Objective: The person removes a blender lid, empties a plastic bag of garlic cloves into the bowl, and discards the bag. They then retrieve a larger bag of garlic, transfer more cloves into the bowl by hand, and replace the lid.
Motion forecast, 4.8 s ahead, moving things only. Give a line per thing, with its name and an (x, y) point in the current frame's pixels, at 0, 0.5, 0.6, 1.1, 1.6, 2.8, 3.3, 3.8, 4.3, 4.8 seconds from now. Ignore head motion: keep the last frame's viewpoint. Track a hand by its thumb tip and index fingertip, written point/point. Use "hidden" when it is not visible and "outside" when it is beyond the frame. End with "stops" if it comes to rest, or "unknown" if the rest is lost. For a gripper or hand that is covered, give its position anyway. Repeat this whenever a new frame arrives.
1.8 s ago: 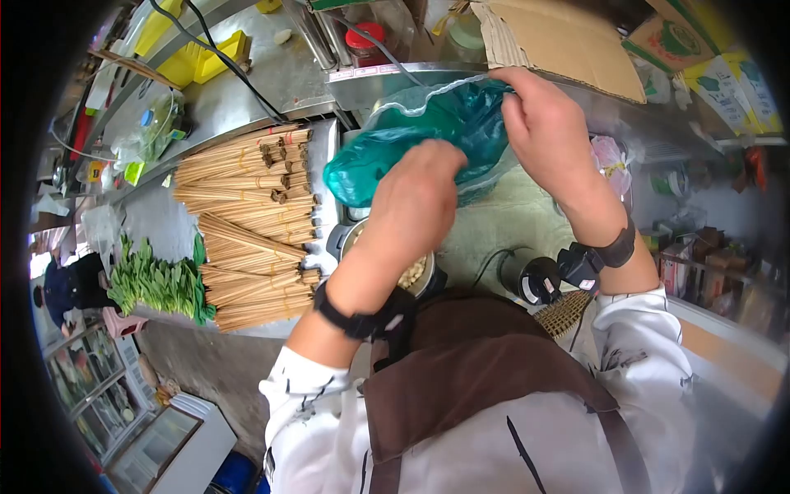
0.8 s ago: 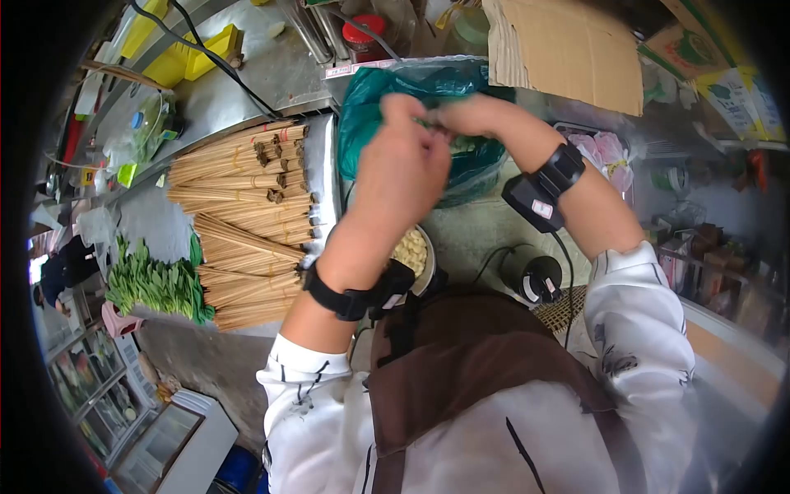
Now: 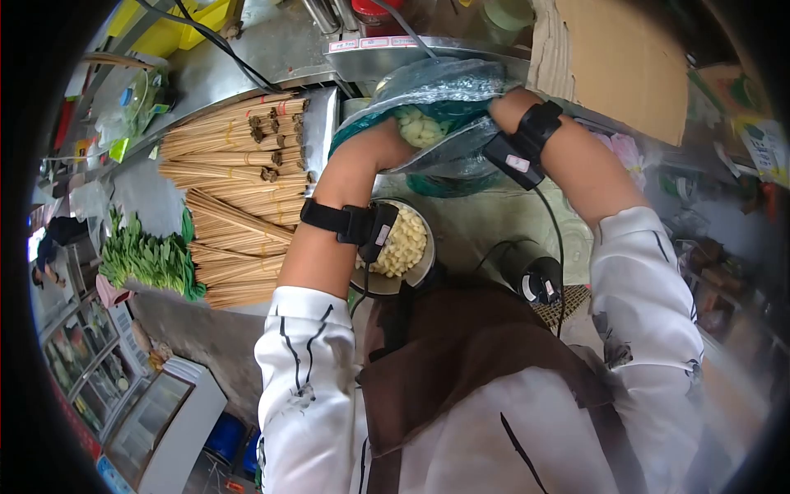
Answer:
green plastic garlic bag with clear outer layer: (434, 123) (450, 128) (450, 129) (446, 140) (436, 135) (470, 107) (482, 86) (466, 197) stops
double handful of peeled garlic cloves: hidden hidden hidden hidden hidden hidden (497, 92) (482, 183) (372, 262) hidden
left hand: (425, 157)/(405, 127) (442, 131)/(429, 126) (430, 122)/(417, 123) (430, 177)/(424, 169) (434, 136)/(433, 130) (480, 124)/(478, 106) (490, 71)/(495, 74) (449, 173)/(452, 132) (346, 251)/(357, 234) (325, 260)/(334, 248)
right hand: (500, 118)/(493, 115) (492, 119)/(481, 101) (481, 122)/(471, 108) (467, 134)/(455, 121) (436, 126)/(426, 106) (504, 117)/(490, 113) (489, 82)/(481, 93) (481, 154)/(471, 133) (363, 239)/(359, 235) (397, 275)/(386, 260)

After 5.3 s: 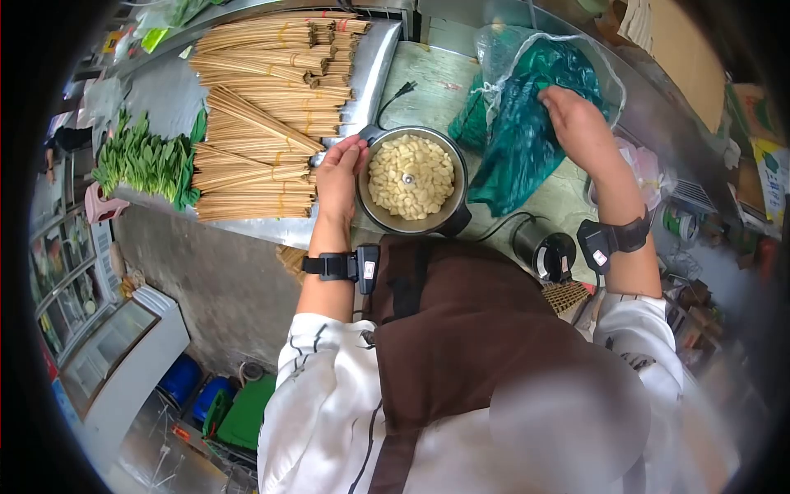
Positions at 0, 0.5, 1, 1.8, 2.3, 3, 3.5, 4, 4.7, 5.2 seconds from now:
green plastic garlic bag with clear outer layer: (537, 111) (549, 108) (538, 91) (527, 91) (496, 93) (535, 103) (526, 109) (526, 109) (544, 96) (537, 80)
handful of peeled garlic cloves: hidden hidden hidden hidden hidden (577, 120) (442, 197) hidden hidden hidden
left hand: (359, 145)/(360, 137) (493, 59)/(487, 40) outside outside (444, 17)/(444, 15) (308, 136)/(314, 126) (314, 161)/(317, 153) (324, 177)/(326, 169) (522, 138)/(470, 65) (471, 50)/(484, 41)
right hand: (554, 102)/(547, 93) (577, 84)/(583, 76) (578, 79)/(579, 83) (545, 66)/(542, 68) (513, 82)/(511, 82) (573, 81)/(556, 85) (429, 178)/(425, 181) (454, 205)/(449, 210) (563, 115)/(550, 93) (562, 109)/(552, 93)

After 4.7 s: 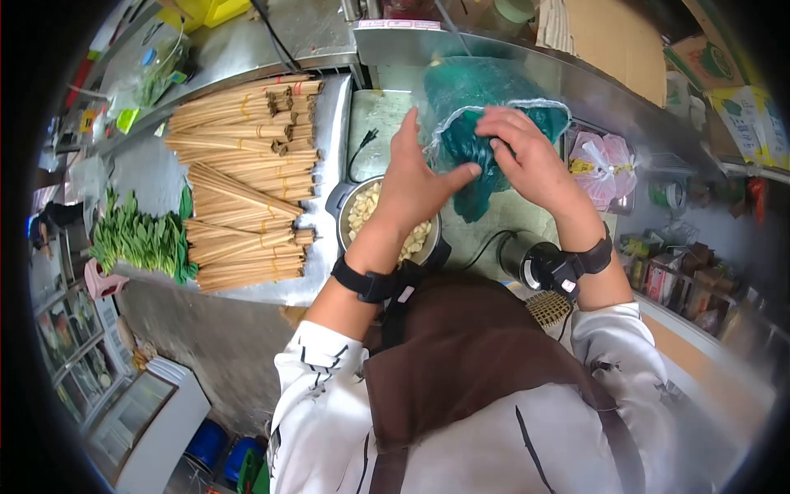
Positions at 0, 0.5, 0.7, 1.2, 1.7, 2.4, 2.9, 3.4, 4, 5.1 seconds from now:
green plastic garlic bag with clear outer layer: (488, 123) (476, 111) (469, 106) (449, 107) (436, 105) (458, 95) (447, 117) (472, 124) (475, 136) (475, 136)
handful of peeled garlic cloves: hidden hidden hidden hidden hidden hidden hidden hidden (494, 171) (415, 232)
left hand: (470, 173)/(410, 116) (407, 102)/(418, 90) (385, 89)/(400, 78) (372, 78)/(389, 74) (395, 79)/(412, 74) (414, 73)/(420, 61) (388, 103)/(394, 92) (346, 133)/(350, 123) (379, 232)/(380, 228) (377, 253)/(382, 254)
right hand: (504, 141)/(486, 123) (501, 136)/(487, 124) (492, 137)/(478, 126) (461, 82)/(452, 73) (497, 111)/(481, 99) (428, 85)/(405, 80) (482, 125)/(483, 120) (502, 78)/(496, 75) (489, 145)/(465, 148) (404, 214)/(400, 214)

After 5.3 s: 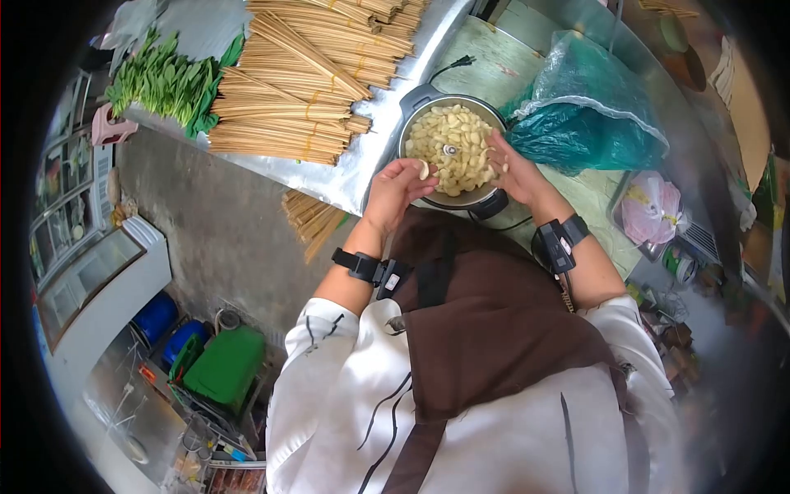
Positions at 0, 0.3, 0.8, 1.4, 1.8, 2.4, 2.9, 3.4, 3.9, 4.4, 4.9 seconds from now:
green plastic garlic bag with clear outer layer: (583, 114) (583, 114) (583, 114) (583, 114) (583, 114) (594, 101) (588, 100) (597, 111) (613, 91) (603, 112) (589, 108)
small garlic piece: (423, 169) (416, 168) (392, 179) (392, 206) hidden hidden hidden hidden hidden hidden hidden
left hand: (417, 165)/(423, 165) (416, 167)/(420, 160) (395, 179)/(399, 172) (394, 204)/(396, 197) (525, 158)/(505, 119) (607, 48)/(613, 58) (626, 42)/(623, 54) (645, 85)/(630, 68) (666, 75)/(662, 63) (660, 69)/(650, 63) (546, 75)/(536, 73)
right hand: (495, 132)/(479, 141) (499, 143)/(483, 147) (511, 147)/(498, 144) (472, 175)/(468, 151) (578, 175)/(573, 178) (612, 157)/(606, 150) (618, 102)/(610, 85) (608, 133)/(595, 102) (606, 81)/(598, 79) (626, 108)/(625, 108) (620, 110)/(621, 108)

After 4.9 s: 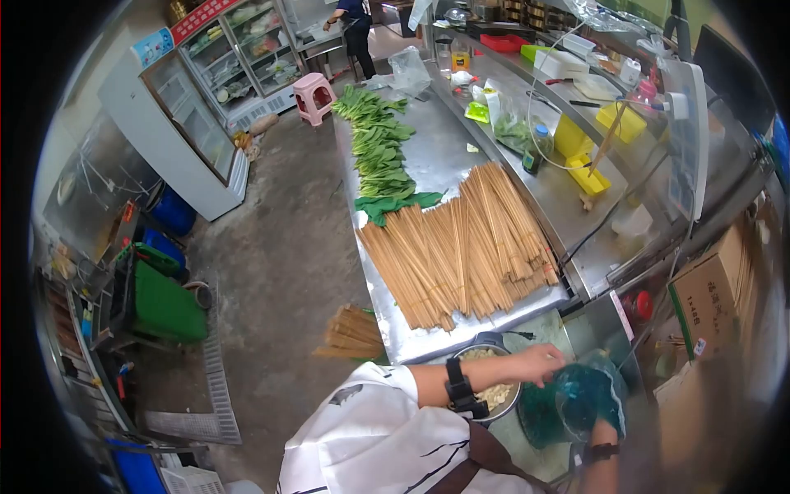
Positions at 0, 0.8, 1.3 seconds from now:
handful of peeled garlic cloves: hidden (611, 400) (515, 420)
left hand: (564, 364)/(561, 362) (471, 374)/(477, 368) (427, 379)/(433, 371)
right hand: (598, 407)/(600, 407) (603, 410)/(607, 408) (512, 415)/(512, 404)

